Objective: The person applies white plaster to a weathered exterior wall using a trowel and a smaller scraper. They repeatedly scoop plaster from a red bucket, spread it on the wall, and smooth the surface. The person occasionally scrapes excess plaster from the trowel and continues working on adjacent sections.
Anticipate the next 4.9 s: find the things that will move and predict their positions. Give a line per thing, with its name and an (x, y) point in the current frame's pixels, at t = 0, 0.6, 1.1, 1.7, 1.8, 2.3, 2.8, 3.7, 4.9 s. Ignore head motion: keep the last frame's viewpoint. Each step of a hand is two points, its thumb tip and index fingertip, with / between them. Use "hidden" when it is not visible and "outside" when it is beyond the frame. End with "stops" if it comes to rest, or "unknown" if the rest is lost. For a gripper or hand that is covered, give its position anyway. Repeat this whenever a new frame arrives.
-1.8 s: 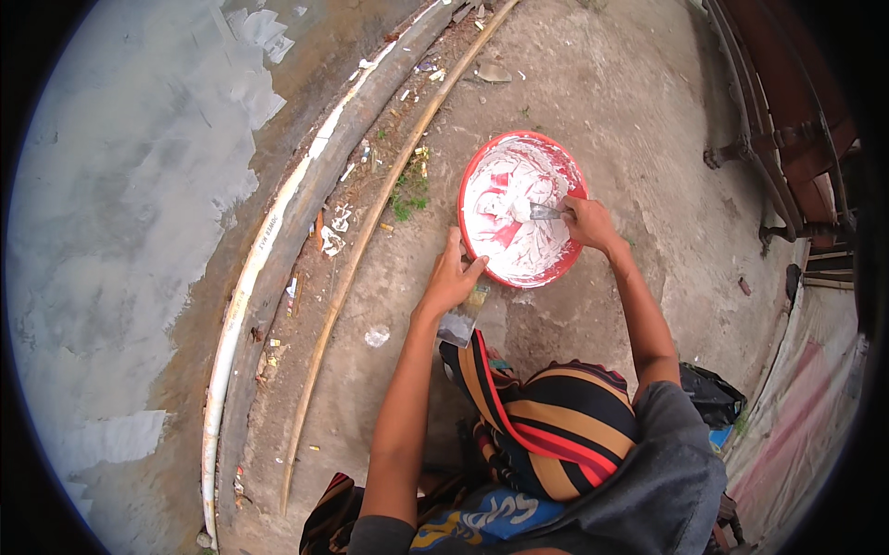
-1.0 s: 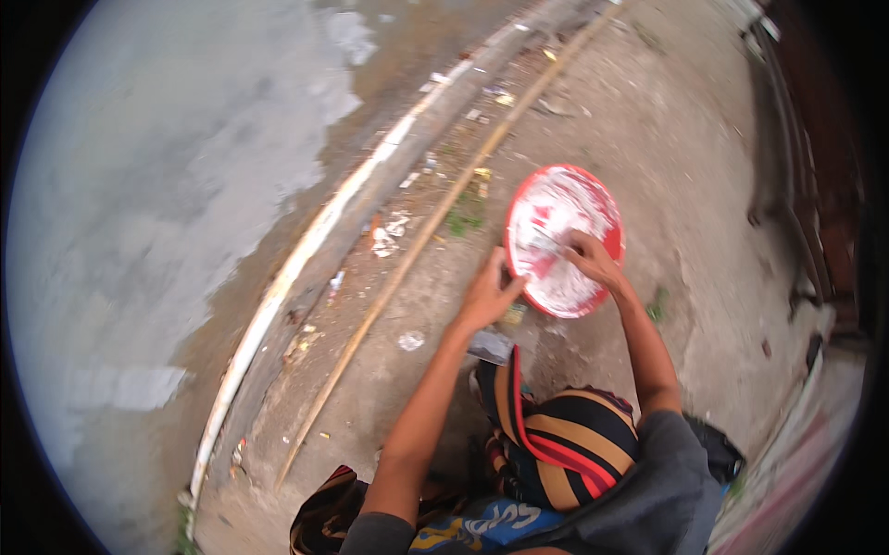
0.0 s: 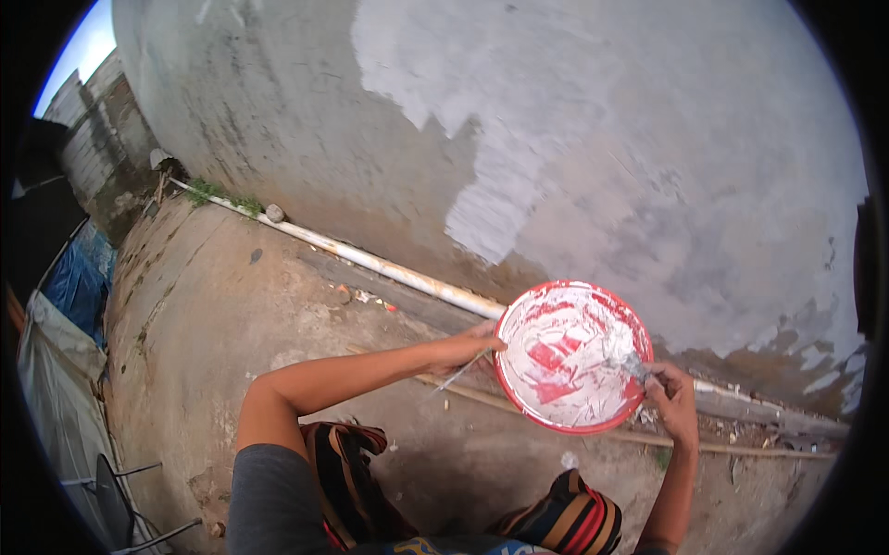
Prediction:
red plastic plaster basin: (572, 357) (363, 178) (345, 148) (337, 158) (339, 157) (333, 156) (322, 158) stops
narrow metal scraper: (636, 368) (364, 74) outside outside outside (381, 41) (385, 171) (383, 168) (361, 178)
wide metal trowel: (457, 373) (283, 240) (272, 213) (249, 220) (250, 218) (251, 219) (262, 234) (268, 242) (256, 227)
left hand: (506, 345)/(510, 325) (309, 193)/(321, 195) (292, 167)/(305, 171) (278, 172)/(292, 177) (281, 169)/(293, 175) (283, 170)/(295, 173) (291, 181)/(300, 176) (297, 190)/(298, 173) (289, 181)/(297, 178)
right hand: (646, 385)/(641, 370) (369, 79)/(375, 78) outside outside outside (406, 48)/(387, 40) (394, 165)/(397, 165) (391, 175)/(392, 166) (369, 179)/(374, 176)

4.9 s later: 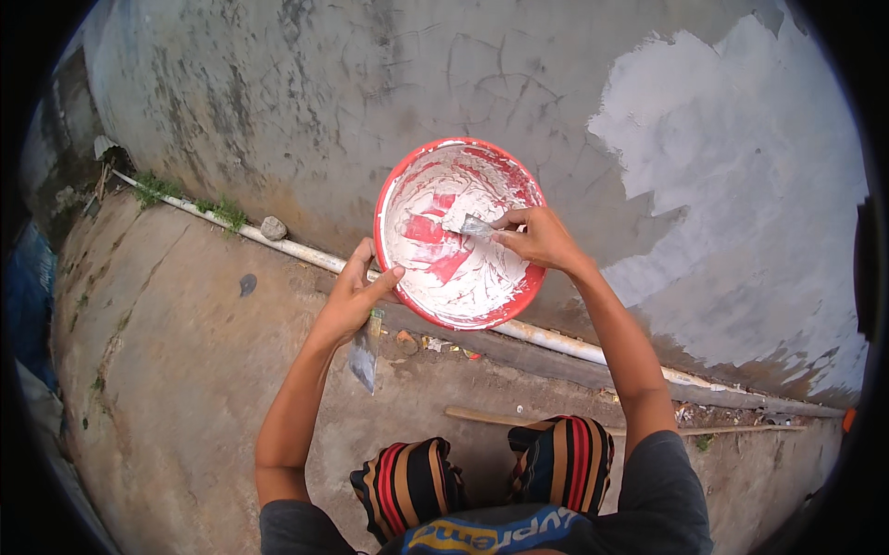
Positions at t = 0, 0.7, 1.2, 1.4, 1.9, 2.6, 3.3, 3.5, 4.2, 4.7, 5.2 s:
red plastic plaster basin: (463, 233) (467, 239) (473, 243) (475, 244) (474, 245) (456, 227) (459, 224) (447, 223) stops
narrow metal scraper: (481, 229) (442, 232) (449, 247) (443, 247) (457, 266) (474, 302) (435, 278) (464, 297) (453, 248) (530, 14) outside
wide metal trowel: (365, 350) (350, 338) (351, 342) (347, 339) (356, 352) (365, 365) (377, 367) (376, 368) (376, 369) (374, 353) (372, 348)
left hand: (404, 268)/(399, 246) (400, 264)/(399, 244) (403, 273)/(403, 248) (403, 270)/(404, 247) (402, 280)/(399, 256) (395, 290)/(382, 254) (398, 294)/(381, 254) (391, 296)/(374, 262) (387, 288)/(375, 265) (384, 263)/(388, 253) (386, 263)/(390, 253)
right hand: (500, 238)/(497, 225) (464, 243)/(459, 226) (470, 253)/(463, 239) (466, 255)/(459, 238) (481, 271)/(475, 259) (495, 295)/(492, 296) (463, 290)/(460, 282) (492, 298)/(487, 297) (487, 266)/(479, 248) (557, 44)/(544, 17) outside

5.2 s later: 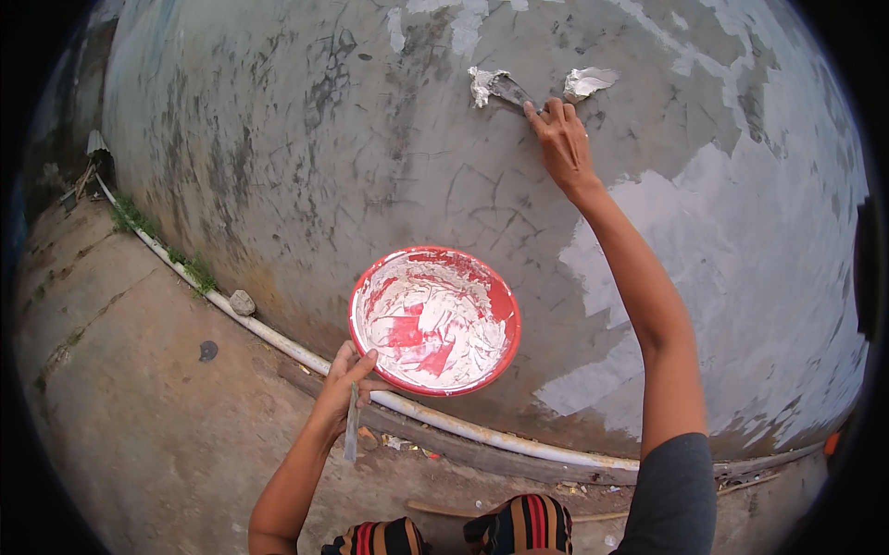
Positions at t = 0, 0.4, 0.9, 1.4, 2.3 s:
red plastic plaster basin: (433, 321) (438, 317) (441, 315) (413, 401) (299, 471)
narrow metal scraper: (511, 93) (540, 123) (549, 166) (436, 413) (325, 459)
wide metal trowel: (351, 425) (357, 425) (363, 427) (343, 479) (332, 547)
left hand: (375, 349)/(374, 343) (374, 348)/(376, 339) (377, 350)/(379, 343) (362, 437)/(359, 421) (298, 516)/(298, 521)
right hand: (546, 128)/(528, 104) (569, 167)/(553, 138) (585, 208)/(560, 181) (459, 407)/(455, 395) (379, 499)/(370, 492)

